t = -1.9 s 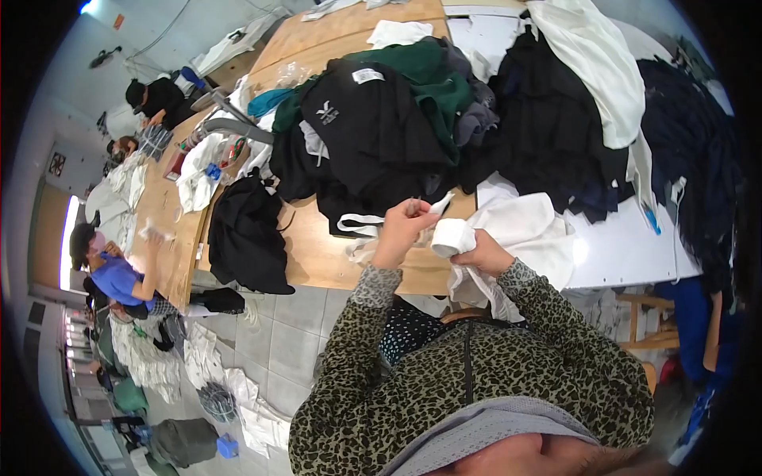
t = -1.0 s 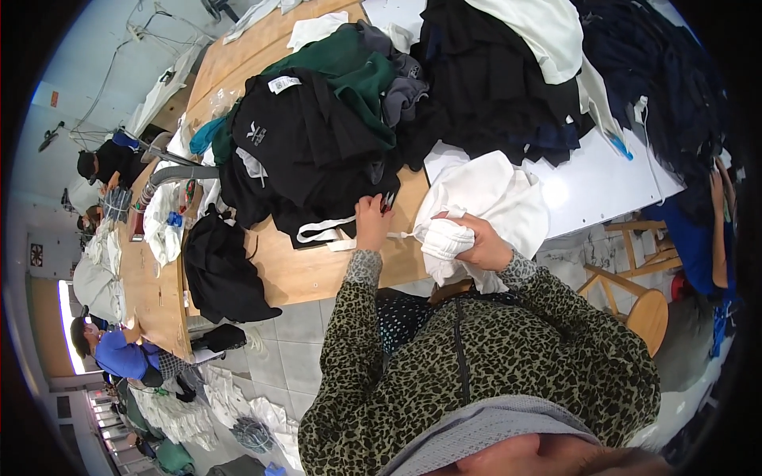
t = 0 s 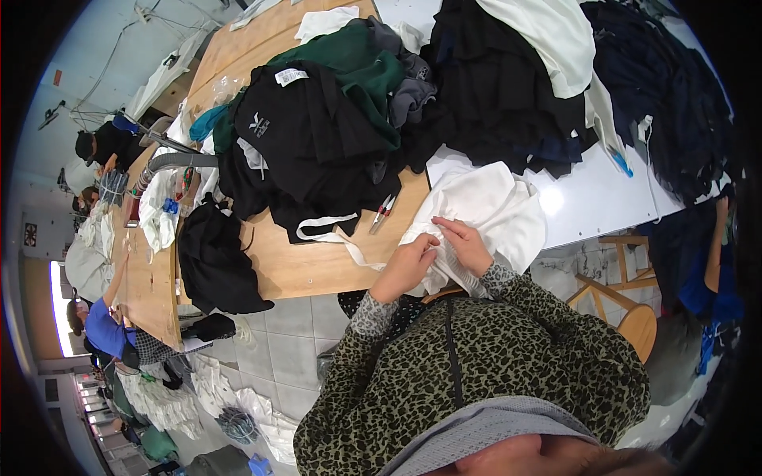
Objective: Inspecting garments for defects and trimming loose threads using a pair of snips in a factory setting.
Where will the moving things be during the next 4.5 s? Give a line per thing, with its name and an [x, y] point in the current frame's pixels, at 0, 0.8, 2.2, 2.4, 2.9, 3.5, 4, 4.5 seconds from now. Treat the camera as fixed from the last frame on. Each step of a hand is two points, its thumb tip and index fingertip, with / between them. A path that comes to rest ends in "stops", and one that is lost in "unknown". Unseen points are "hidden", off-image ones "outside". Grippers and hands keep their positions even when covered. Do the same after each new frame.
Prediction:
white garment: [482, 214] [490, 218] [464, 218] [464, 218] [461, 220] [465, 230] [466, 212] [463, 225]
white drawstring: [348, 245] [360, 242] [350, 268] [350, 267] [342, 292] [394, 310] [371, 306] [408, 293]
left hand: [434, 252]/[435, 243] [425, 245]/[429, 242] [458, 239]/[460, 244] [455, 243]/[459, 250] [455, 227]/[462, 224] [465, 256]/[462, 256] [471, 244]/[471, 237] [392, 217]/[388, 210]
right hand: [443, 236]/[435, 221] [434, 250]/[419, 223] [474, 228]/[483, 207] [477, 223]/[485, 196] [460, 210]/[457, 209] [465, 145]/[469, 147] [479, 220]/[475, 230] [485, 225]/[482, 226]

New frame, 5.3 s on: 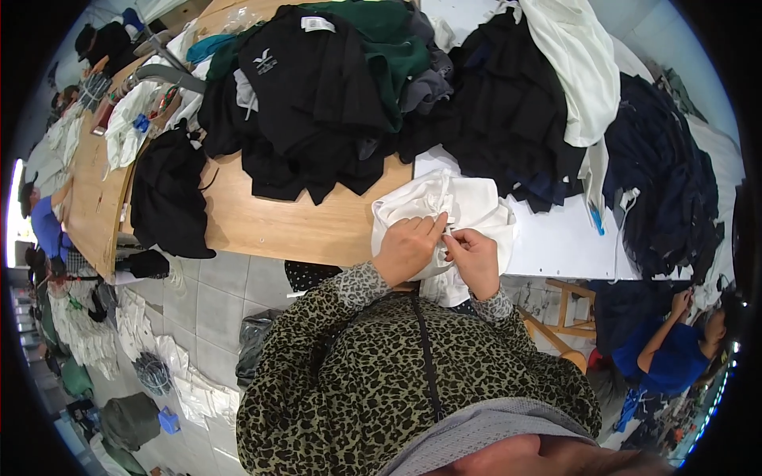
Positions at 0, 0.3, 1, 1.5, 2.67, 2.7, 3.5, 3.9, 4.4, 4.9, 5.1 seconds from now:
white garment: [448, 214] [449, 228] [204, 212] [153, 189] [163, 197] stops
white drawstring: [448, 234] [311, 292] [391, 287] [428, 275] [298, 164] [271, 154] [218, 183] stops
red-handled thread snips: [443, 228] [425, 211] [101, 229] hidden [230, 202] [208, 197] [270, 215] [270, 218] [314, 208] [377, 209] [354, 215]
dark green garment: [391, 54] [391, 54] [391, 54] [391, 54] [391, 54] [391, 54] [395, 42] [389, 58] [407, 153] [425, 151] [427, 155]
small white label: hidden hidden hidden hidden hidden hidden hidden hidden [449, 141] [450, 178] [444, 174]
left hand: [434, 237]/[445, 214] [450, 231]/[417, 187] [122, 193]/[121, 181] [175, 174]/[169, 179] [276, 190]/[285, 195] [240, 174]/[252, 181] [279, 207]/[276, 201] [280, 211]/[279, 206] [328, 191]/[327, 185] [382, 216]/[373, 205] [366, 211]/[358, 205]
right hand: [447, 238]/[448, 240] [470, 241]/[468, 243] [472, 244]/[469, 243] [474, 238]/[473, 242] [426, 88]/[411, 76] [413, 83]/[400, 69] [431, 47]/[423, 43] outside [448, 129]/[446, 113] [491, 206]/[479, 207] [497, 184]/[493, 184]

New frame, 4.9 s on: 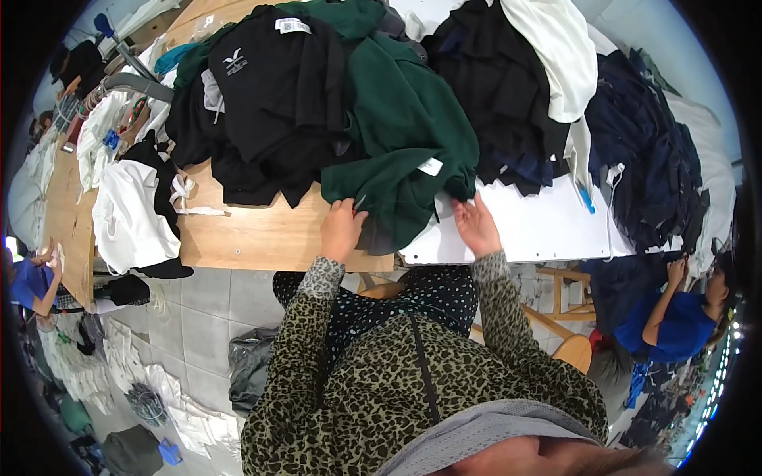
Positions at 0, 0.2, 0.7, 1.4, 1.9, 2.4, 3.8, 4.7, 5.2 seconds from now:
red-handled thread snips: [357, 203] [331, 210] [269, 212] [379, 221] [209, 245] [70, 334] [247, 252] [362, 202] [349, 228]
dark green garment: [402, 140] [406, 142] [382, 163] [388, 158] [381, 163] [377, 166] [407, 171] [410, 154] [407, 157]
small white label: [431, 167] [426, 162] [361, 206] [365, 193] hidden hidden hidden hidden hidden
left hand: [363, 213]/[352, 203] [345, 208]/[337, 202] [279, 211]/[270, 202] [377, 222]/[374, 215] [234, 240]/[241, 238] [72, 313]/[76, 312] [264, 248]/[265, 244] [370, 201]/[357, 180] [352, 207]/[367, 207]
right hand: [476, 192]/[464, 195] [481, 168]/[477, 170] [433, 134]/[451, 113] [405, 200]/[400, 172] [380, 192]/[386, 186] [373, 206]/[385, 180] [357, 260]/[364, 240] [481, 221]/[459, 212] [489, 229]/[477, 224]

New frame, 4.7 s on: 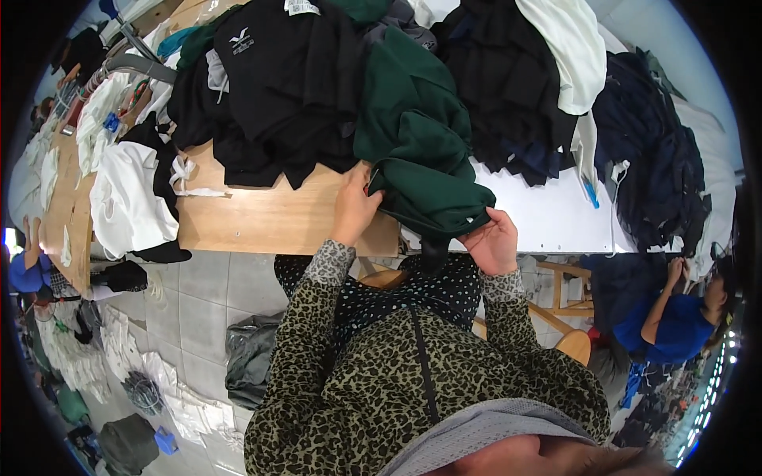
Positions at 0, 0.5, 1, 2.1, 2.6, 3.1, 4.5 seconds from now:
red-handled thread snips: [368, 184] [354, 211] [373, 219] [391, 239] [392, 242] [392, 238] [394, 209]
left hand: [376, 184]/[363, 162] [358, 189]/[374, 190] [374, 193]/[387, 193] [403, 213]/[404, 205] [400, 215]/[406, 217] [403, 215]/[408, 214] [417, 211]/[418, 219]
right hand: [490, 208]/[469, 198] [498, 216]/[485, 211] [524, 197]/[510, 179] [434, 213]/[425, 206] [452, 215]/[444, 207] [437, 222]/[448, 196] [438, 217]/[443, 199]

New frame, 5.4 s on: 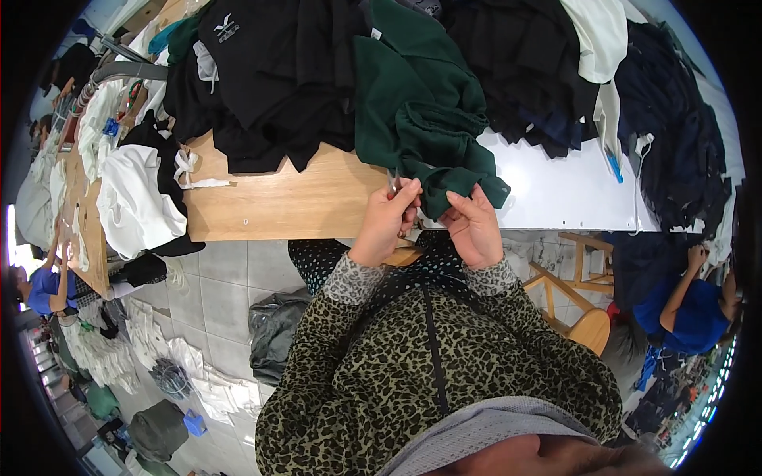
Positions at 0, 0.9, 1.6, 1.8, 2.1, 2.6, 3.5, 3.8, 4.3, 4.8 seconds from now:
red-handled thread snips: [395, 188] hidden [413, 215] [415, 213] [414, 212] [417, 210] [379, 200] [399, 191] [399, 212] [386, 206]
left hand: [415, 181]/[417, 194] [418, 197]/[416, 196] [424, 224]/[410, 200] [427, 223]/[408, 202] [427, 222]/[407, 203] [430, 219]/[411, 201] [399, 186]/[385, 168] [423, 195]/[409, 159] [430, 214]/[412, 187] [409, 204]/[409, 204]
right hand: [452, 194]/[453, 174] [453, 194]/[465, 170] [449, 195]/[462, 170] [444, 199]/[461, 174] [445, 200]/[462, 176] [443, 202]/[460, 178] [447, 206]/[462, 180] [433, 235]/[453, 210] [456, 191]/[433, 180] [453, 196]/[445, 189]

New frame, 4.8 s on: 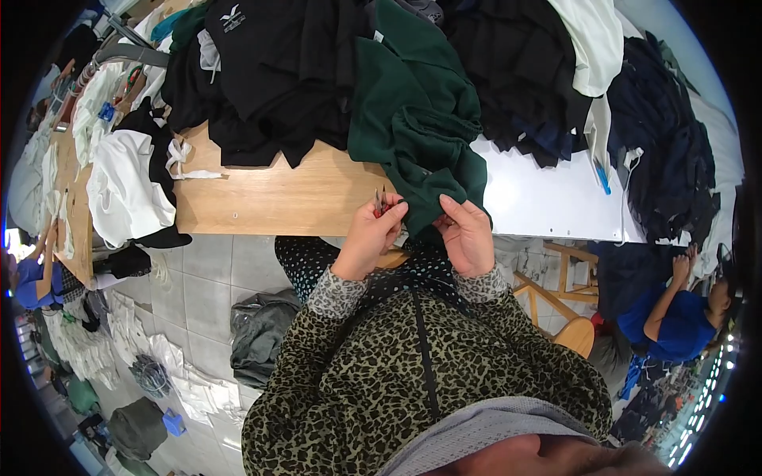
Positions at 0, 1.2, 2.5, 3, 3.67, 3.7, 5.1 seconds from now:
red-handled thread snips: [380, 205] [399, 215] [400, 208] [397, 209] [391, 211] stops
left hand: [402, 203]/[402, 204] [418, 194]/[415, 205] [428, 215]/[419, 209] [424, 219]/[416, 212] [420, 219]/[413, 211] [420, 219]/[413, 210] [412, 193]/[402, 188]
right hand: [447, 197]/[439, 190] [440, 212]/[445, 182] [455, 205]/[458, 190] [456, 204]/[460, 195] [459, 205]/[457, 192] [459, 205]/[457, 192] [433, 221]/[447, 181]

